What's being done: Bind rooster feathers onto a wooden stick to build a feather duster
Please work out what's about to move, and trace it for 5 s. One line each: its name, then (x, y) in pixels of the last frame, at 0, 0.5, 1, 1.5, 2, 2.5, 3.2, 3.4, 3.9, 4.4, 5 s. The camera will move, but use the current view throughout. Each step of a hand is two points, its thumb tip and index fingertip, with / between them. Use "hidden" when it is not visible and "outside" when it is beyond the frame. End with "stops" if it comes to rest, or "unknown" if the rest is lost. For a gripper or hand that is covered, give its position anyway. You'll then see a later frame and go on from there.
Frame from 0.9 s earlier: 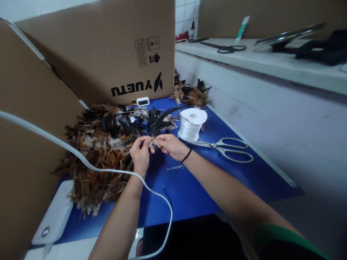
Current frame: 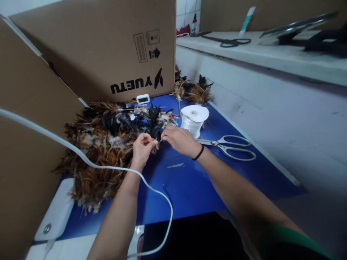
black feather bundle: (153, 123) (149, 122) (153, 124) (154, 125) (155, 123) (153, 127) (158, 125) (167, 125) (169, 124) (172, 127) (173, 128)
white string: (162, 141) (163, 142) (162, 143) (160, 145) (159, 146) (158, 146) (159, 148) (160, 147) (158, 144) (156, 143) (155, 142)
left hand: (158, 141)/(151, 140) (162, 145)/(160, 144) (160, 142)/(157, 143) (161, 142)/(156, 143) (161, 143)/(157, 144) (160, 144)/(156, 145) (160, 145)/(156, 144) (159, 143)/(155, 142) (156, 142)/(156, 141) stops
right hand: (165, 137)/(164, 140) (163, 141)/(164, 142) (166, 139)/(162, 142) (166, 145)/(161, 144) (161, 143)/(162, 145) (163, 143)/(163, 146) (162, 145)/(159, 142) (161, 144)/(159, 141) (159, 140)/(155, 140) (157, 139)/(153, 140) (156, 138)/(154, 141)

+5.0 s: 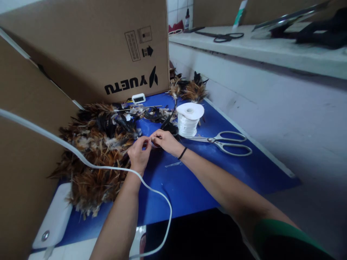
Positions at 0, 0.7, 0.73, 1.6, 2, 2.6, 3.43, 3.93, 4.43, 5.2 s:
black feather bundle: (169, 127) (170, 128) (170, 128) (170, 126) (170, 125) (167, 123) (155, 118) (139, 116) (134, 112) (129, 114)
white string: (152, 142) (152, 143) (152, 143) (149, 142) (147, 141) (143, 143) (149, 140) (153, 137) (162, 135) (164, 136)
left hand: (150, 142)/(150, 140) (151, 142)/(149, 139) (151, 141)/(149, 139) (149, 139)/(144, 139) (147, 139)/(141, 139) (143, 140)/(134, 140) (153, 141)/(147, 137) (152, 140)/(147, 138) (149, 138)/(142, 137) (150, 140)/(144, 137)

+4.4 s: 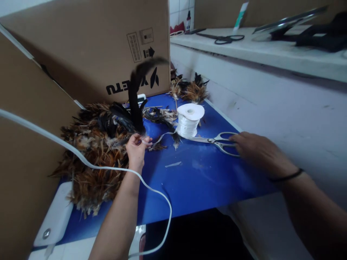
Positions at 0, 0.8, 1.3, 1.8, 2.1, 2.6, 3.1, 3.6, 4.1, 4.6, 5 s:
black feather bundle: (136, 112) (130, 114) (131, 115) (126, 116) (126, 113) (129, 111) (135, 112) (129, 113) (128, 115) (134, 114) (149, 116)
large silver scissors: (218, 142) (220, 141) (225, 154) (219, 176) (190, 174) (173, 161) (168, 155) (175, 153) (197, 163) (202, 165) (207, 155)
white string: (163, 135) (161, 135) (162, 134) (162, 134) (159, 138) (163, 134) (164, 133) (164, 148) stops
left hand: (150, 138)/(143, 137) (150, 140)/(145, 137) (146, 137)/(143, 136) (146, 136)/(142, 135) (144, 135)/(140, 134) (143, 136)/(140, 132) (146, 137)/(144, 134) (148, 137)/(143, 134) (150, 138)/(143, 133) (151, 138)/(143, 133) (156, 141)/(150, 134)

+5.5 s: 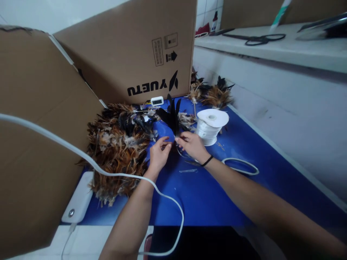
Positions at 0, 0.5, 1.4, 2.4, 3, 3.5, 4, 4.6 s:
black feather bundle with long curved plume: hidden hidden hidden (137, 116) (135, 107) (126, 94) (124, 89) (148, 123)
left hand: (170, 145)/(170, 138) (147, 140)/(146, 136) (137, 139)/(138, 134) (134, 119)/(132, 118) (129, 113)/(129, 119) (125, 110)/(124, 108) (135, 112)/(131, 109) (158, 135)/(151, 137)

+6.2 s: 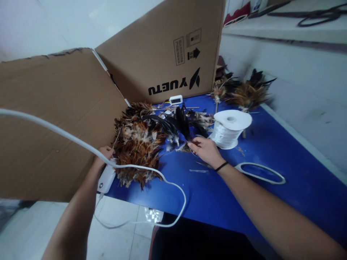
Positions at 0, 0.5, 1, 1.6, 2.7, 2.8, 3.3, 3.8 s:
black feather bundle: (183, 123) (183, 123) (184, 121) (199, 114) (195, 120) (196, 119) (187, 121) (174, 119)
thin wooden stick: (115, 141) (113, 140) (109, 138) (172, 168) (165, 176) (165, 178) (168, 179) (165, 178)
right hand: (189, 144)/(191, 147) (189, 144)/(191, 147) (188, 142)/(190, 145) (192, 138)/(194, 140) (187, 141)/(189, 140) (186, 140)/(189, 140) (182, 139)/(186, 144) (172, 136)/(177, 140)

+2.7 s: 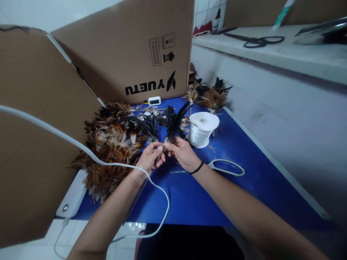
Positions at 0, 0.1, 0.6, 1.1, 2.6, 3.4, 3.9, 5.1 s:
black feather bundle: (173, 123) (174, 122) (165, 124) (152, 122) (132, 120) (135, 121) (143, 119) (149, 123)
black feather bundle with long curved plume: (149, 128) (149, 128) (149, 128) (149, 128) (162, 113) (141, 117) (135, 119) (143, 120)
thin wooden stick: (145, 184) (145, 187) (149, 187) (145, 187) (139, 184) (139, 189) stops
left hand: (164, 145)/(164, 146) (164, 146)/(164, 147) (161, 150)/(165, 155) (154, 148)/(157, 149) (138, 142)/(142, 142) (141, 144)/(146, 146) (144, 144)/(148, 147) (149, 147)/(152, 150)
right hand: (166, 144)/(168, 142) (166, 144)/(168, 142) (161, 143)/(166, 147) (151, 141)/(157, 144) (161, 131)/(164, 127) (138, 139)/(143, 139) (140, 139)/(145, 140) (143, 142)/(148, 145)

